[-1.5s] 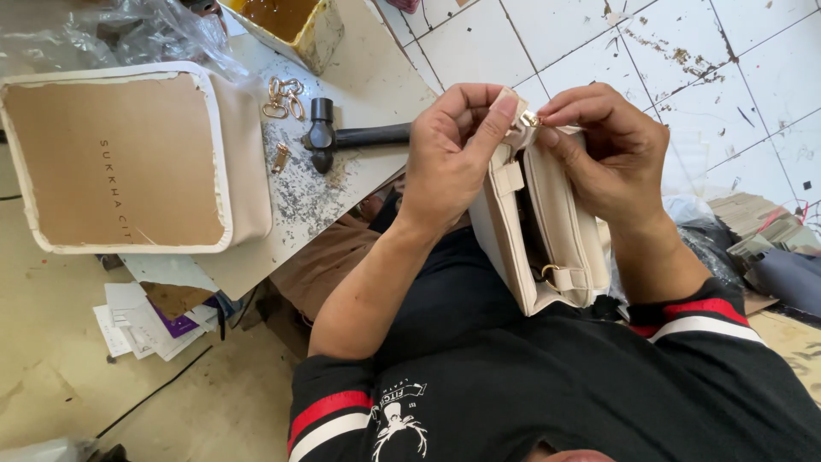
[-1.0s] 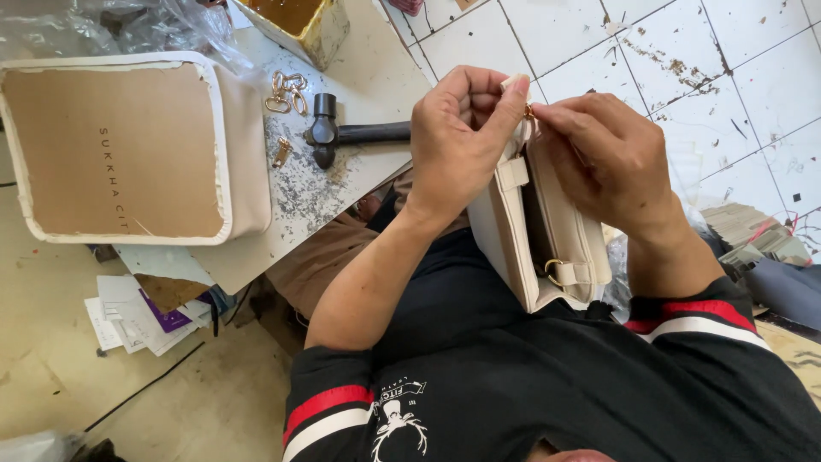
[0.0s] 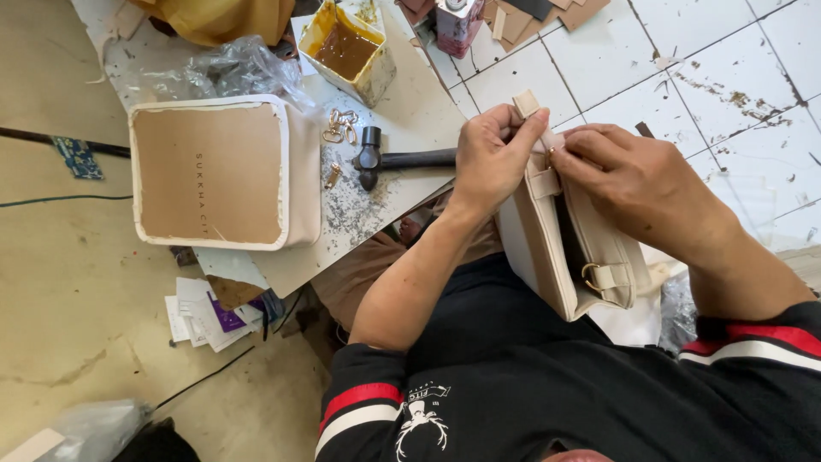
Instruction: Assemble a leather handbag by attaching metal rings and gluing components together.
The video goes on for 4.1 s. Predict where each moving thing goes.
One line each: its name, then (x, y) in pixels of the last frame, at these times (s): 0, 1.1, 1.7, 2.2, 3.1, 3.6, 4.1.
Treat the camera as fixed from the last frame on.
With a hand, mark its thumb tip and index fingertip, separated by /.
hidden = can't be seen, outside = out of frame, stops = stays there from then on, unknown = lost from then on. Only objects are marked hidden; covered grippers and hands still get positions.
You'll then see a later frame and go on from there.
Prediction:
finished cream leather handbag: (571, 225) (588, 244) (599, 249) (589, 247) (560, 239) (548, 215) hidden
left hand: (546, 112)/(540, 136) (563, 124)/(562, 145) (595, 223)/(569, 157) (564, 215)/(559, 186) (543, 219)/(525, 158) (204, 244)/(174, 253) (243, 237)/(203, 244)
right hand: (594, 151)/(559, 153) (602, 173)/(578, 173) (585, 160)/(580, 159) (579, 143)/(580, 148) (561, 161)/(569, 152) (578, 153)/(575, 121) unknown

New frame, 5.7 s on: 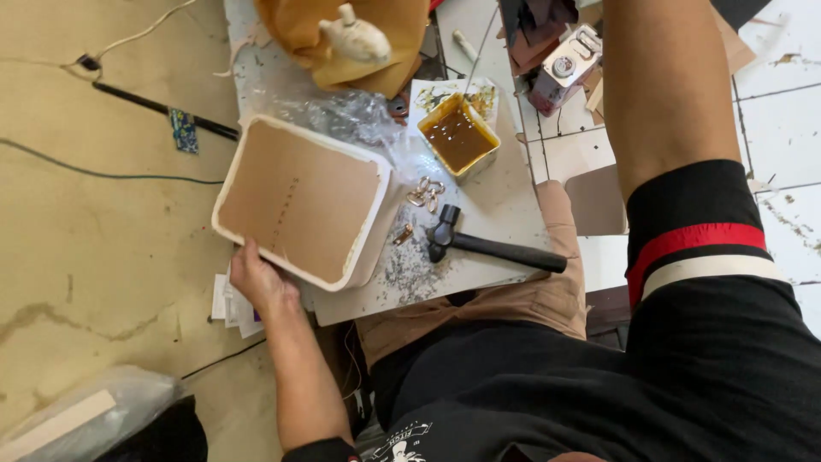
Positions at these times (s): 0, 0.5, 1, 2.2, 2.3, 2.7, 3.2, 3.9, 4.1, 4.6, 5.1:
inside-out cream bag with tan logo panel: (305, 203) (264, 224) (327, 297) (304, 309) (307, 306) (298, 312) (285, 317) (264, 308) (266, 304) (276, 297) (276, 285)
left hand: (249, 234)/(251, 240) (254, 289)/(254, 291) (261, 333)/(264, 317) (282, 376)/(253, 387) (290, 370)/(258, 390) (289, 376)/(229, 401) (286, 372)/(231, 374) (270, 367)/(189, 374) (263, 369)/(193, 376) (248, 374)/(208, 372) (250, 355)/(222, 360)

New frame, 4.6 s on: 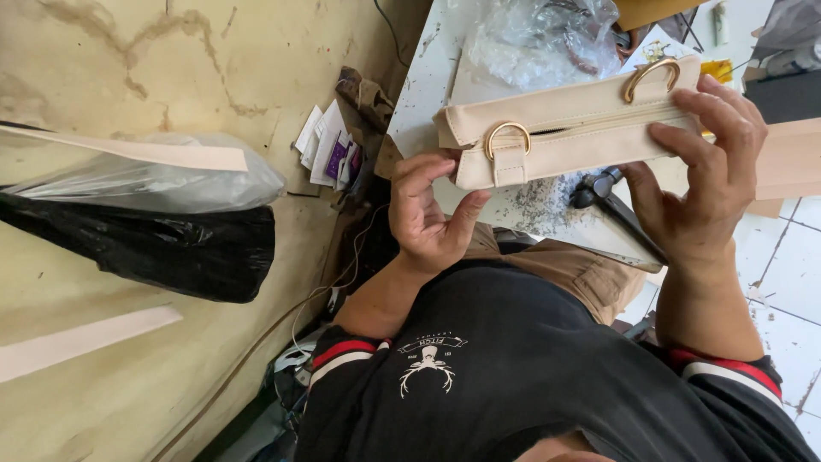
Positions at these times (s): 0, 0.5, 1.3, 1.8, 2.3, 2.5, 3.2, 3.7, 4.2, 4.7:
inside-out cream bag with tan logo panel: (571, 128) (563, 118) (538, 112) (550, 105) (547, 94) (537, 88) (506, 107) (514, 87) (515, 104) (535, 153)
left hand: (480, 191)/(446, 166) (467, 176)/(450, 164) (474, 99)/(448, 78) (488, 78)/(469, 58) (492, 118)/(437, 47) (451, 88)/(448, 48) (395, 94)/(420, 59) (435, 135)/(402, 94) (442, 162)/(408, 144) (480, 201)/(417, 170)
right hand: (628, 159)/(662, 131) (625, 149)/(658, 123) (644, 46)/(659, 32) (656, 43)/(670, 34) (673, 59)/(678, 46) (641, 73)/outside (672, 91)/(594, 50) (618, 126)/(637, 86) (595, 153)/(620, 134) (655, 214)/(645, 159)

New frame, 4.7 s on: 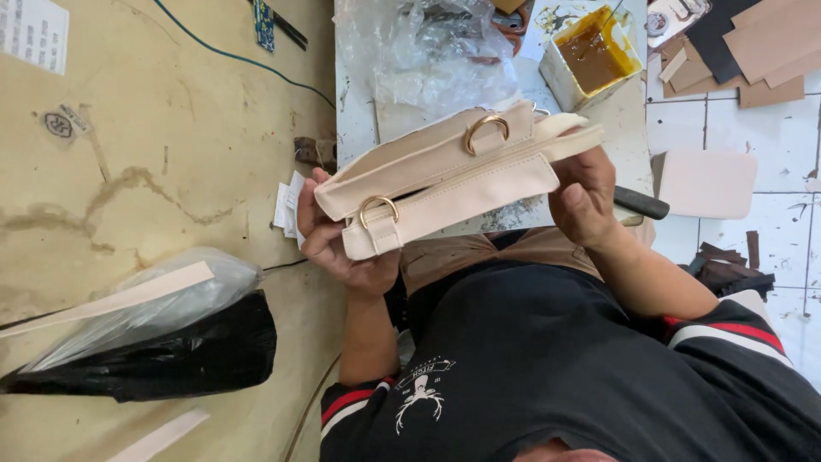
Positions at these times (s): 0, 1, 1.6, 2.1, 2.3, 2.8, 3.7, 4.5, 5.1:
inside-out cream bag with tan logo panel: (439, 177) (397, 143) (395, 160) (436, 191) (456, 208) (455, 206) (456, 210) (461, 215) (460, 216)
gold zipper pull: hidden (507, 154) hidden hidden hidden hidden (480, 61) hidden hidden
left hand: (405, 238)/(343, 231) (364, 205)/(276, 179) (384, 221)/(284, 226) (361, 234)/(343, 203) (389, 245)/(359, 218) (372, 244)/(365, 217) (372, 242)/(369, 226) (394, 257)/(402, 249) (402, 269)/(407, 255)
right hand: (573, 191)/(549, 140) (526, 101)/(511, 88) (530, 164)/(507, 161) (532, 128)/(536, 124) (522, 143)/(523, 114) (519, 132)/(524, 113) (474, 48)/(464, 32) (490, 111)/(469, 99) (475, 86)/(472, 86)

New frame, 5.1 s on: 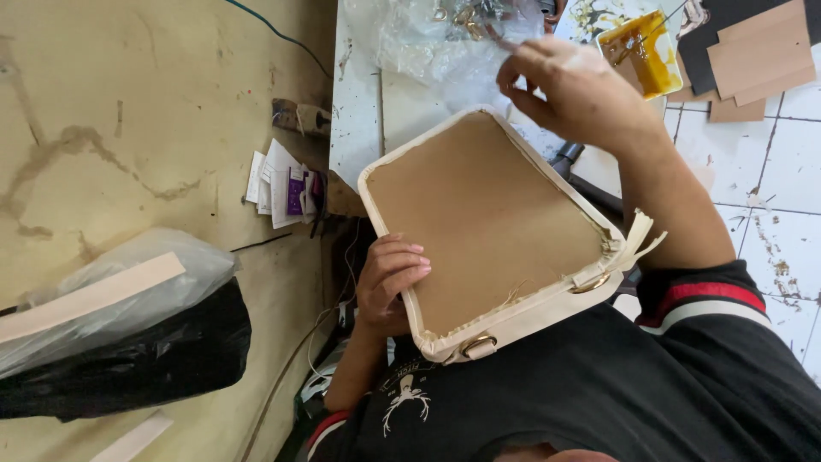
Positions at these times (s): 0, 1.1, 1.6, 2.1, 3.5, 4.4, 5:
inside-out cream bag with tan logo panel: (488, 234) (478, 224) (480, 223) (471, 198) (495, 198) (507, 170) (502, 147)
left hand: (419, 287)/(425, 270) (418, 269)/(421, 255) (411, 252)/(405, 236) (388, 221)/(323, 202) (420, 281)/(323, 206) (449, 249)/(339, 185) (449, 228)/(383, 197)

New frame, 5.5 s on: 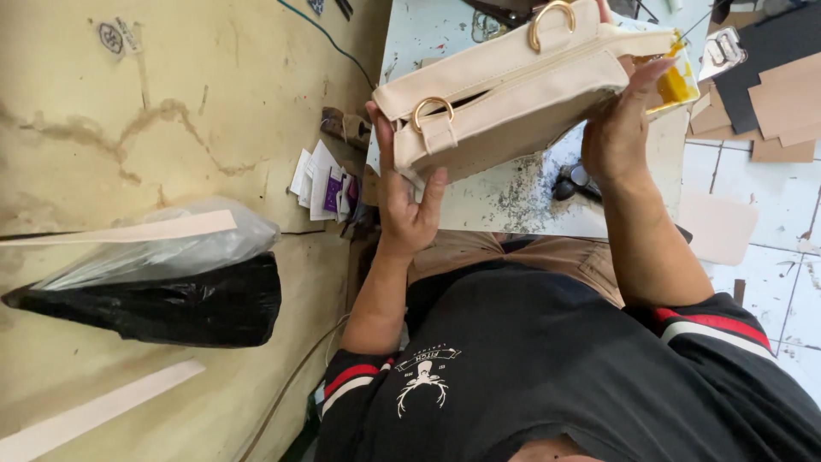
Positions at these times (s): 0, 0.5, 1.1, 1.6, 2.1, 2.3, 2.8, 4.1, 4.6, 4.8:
inside-out cream bag with tan logo panel: (500, 92) (483, 93) (490, 91) (491, 86) (476, 124) (478, 129) (495, 108) (499, 133) (494, 128) (490, 127)
left hand: (439, 170)/(378, 122) (402, 157)/(391, 123) (385, 138)/(373, 117) (384, 124)/(371, 115) (371, 121)/(356, 113) (373, 112)/(357, 105) (418, 178)/(379, 142) (440, 193)/(382, 148) (434, 192)/(362, 146) (427, 177)/(345, 129)
right hand: (671, 75)/(595, 9) (643, 43)/(559, 25) (627, 20)/(566, 16) (632, 21)/(572, 21) (620, 18)/(561, 31) (628, 14)/(567, 28) (637, 87)/(584, 27) (655, 117)/(588, 40) (655, 121)/(589, 41) (633, 155)/(583, 77)

